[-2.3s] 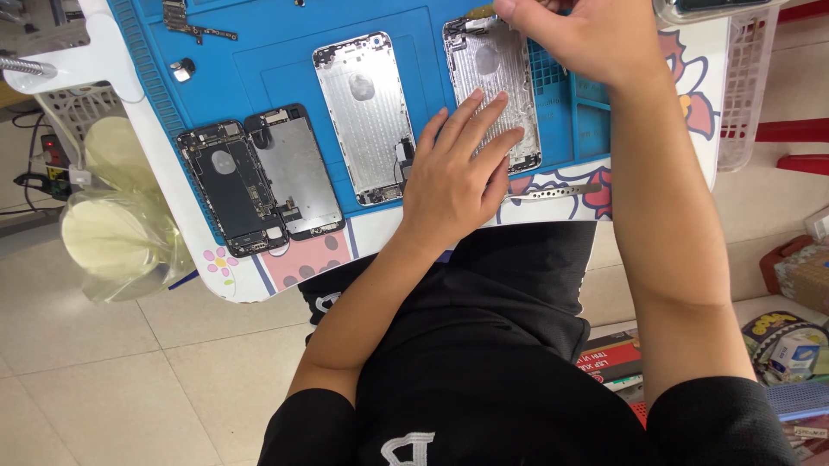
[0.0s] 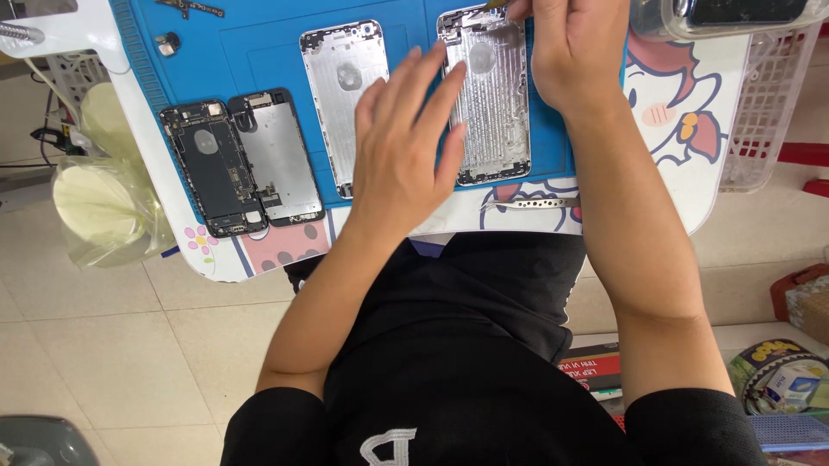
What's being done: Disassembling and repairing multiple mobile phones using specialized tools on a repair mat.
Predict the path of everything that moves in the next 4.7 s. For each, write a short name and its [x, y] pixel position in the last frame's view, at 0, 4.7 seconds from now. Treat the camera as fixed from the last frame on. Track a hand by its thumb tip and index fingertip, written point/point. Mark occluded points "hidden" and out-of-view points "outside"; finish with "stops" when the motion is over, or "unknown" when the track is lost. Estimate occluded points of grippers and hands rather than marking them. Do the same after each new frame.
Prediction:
gold precision screwdriver: [499, 4] [533, 75]
left hand: [458, 128]/[458, 69] [459, 131]/[433, 95]
right hand: outside/[521, 6] [526, 45]/[518, 65]

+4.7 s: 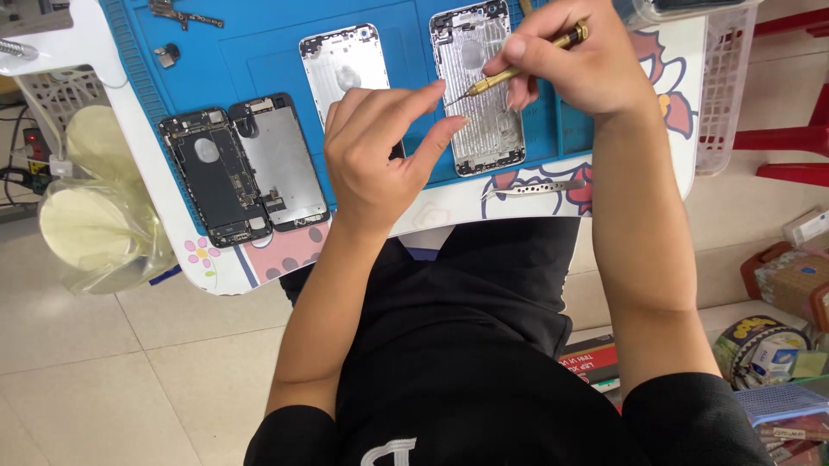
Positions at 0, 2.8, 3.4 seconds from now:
gold precision screwdriver: [521, 66] [520, 13] [520, 14]
left hand: [463, 118]/[439, 85] [411, 25]/[417, 14] [471, 116]/[486, 73]
right hand: [513, 39]/[506, 58] outside/[522, 30] [528, 16]/[521, 27]

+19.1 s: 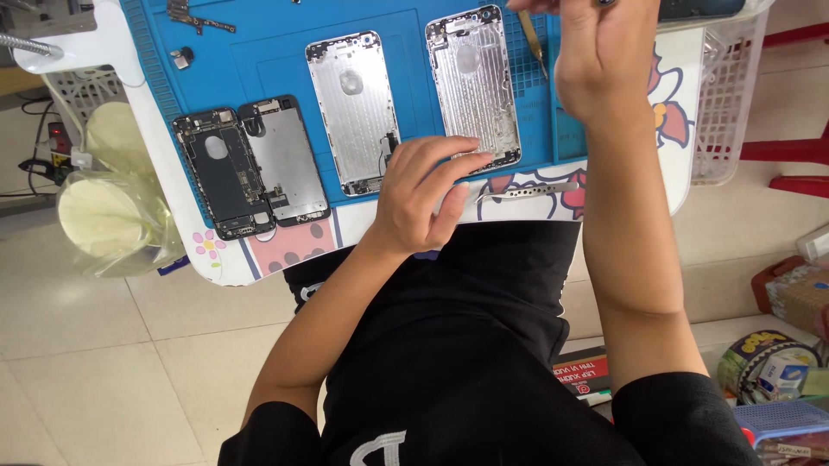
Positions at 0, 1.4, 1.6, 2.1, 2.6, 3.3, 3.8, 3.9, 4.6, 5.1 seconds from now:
silver phone back housing, stripped: [474, 91] [477, 144] [484, 171] [469, 271] [466, 281] [483, 250] [481, 255] [482, 255] [487, 259] [486, 263]
gold precision screwdriver: hidden [564, 158] [591, 176] [570, 286] [564, 327] [455, 259] [446, 262] [446, 263] [451, 270] [452, 274]
left hand: [466, 186]/[481, 158] [432, 211]/[443, 185] [433, 198]/[438, 169] [401, 261]/[446, 156] [386, 217]/[468, 184] [380, 235]/[435, 208] [377, 241]/[432, 219] [377, 242]/[431, 220] [379, 249]/[434, 227] [380, 253]/[435, 230]

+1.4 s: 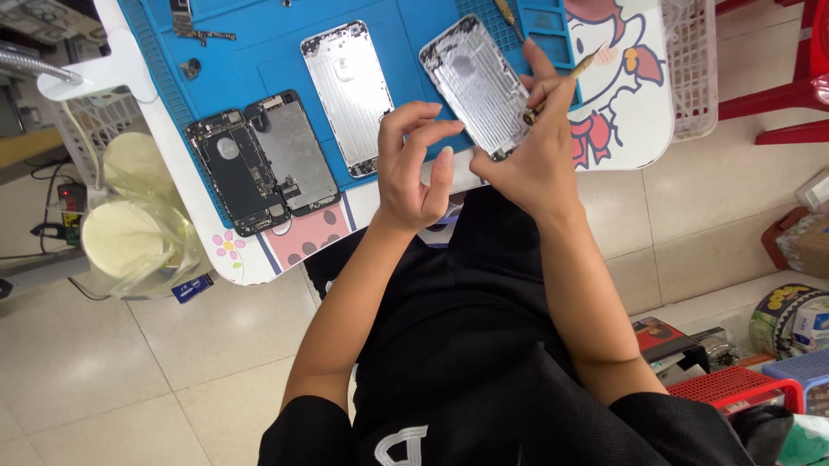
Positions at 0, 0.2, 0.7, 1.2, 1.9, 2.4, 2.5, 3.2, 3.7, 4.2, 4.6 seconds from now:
silver phone back housing, stripped: [479, 88] [489, 105] [489, 192] [486, 217] [499, 181] [497, 184] stops
gold precision screwdriver: [560, 85] [586, 94] [585, 192] [587, 231] [475, 185] [467, 191] [467, 193] [472, 196] stops
left hand: [447, 150]/[454, 125] [446, 136]/[447, 109] [427, 181]/[454, 90] [405, 164]/[476, 126] [402, 179]/[449, 151] [400, 186]/[447, 161] [400, 187]/[447, 161] [403, 193]/[450, 168] stops
right hand: [473, 140]/[533, 107] [490, 157]/[549, 119] [496, 251]/[561, 210] [579, 253]/[600, 208] [496, 208]/[483, 175] [493, 213]/[486, 189] stops

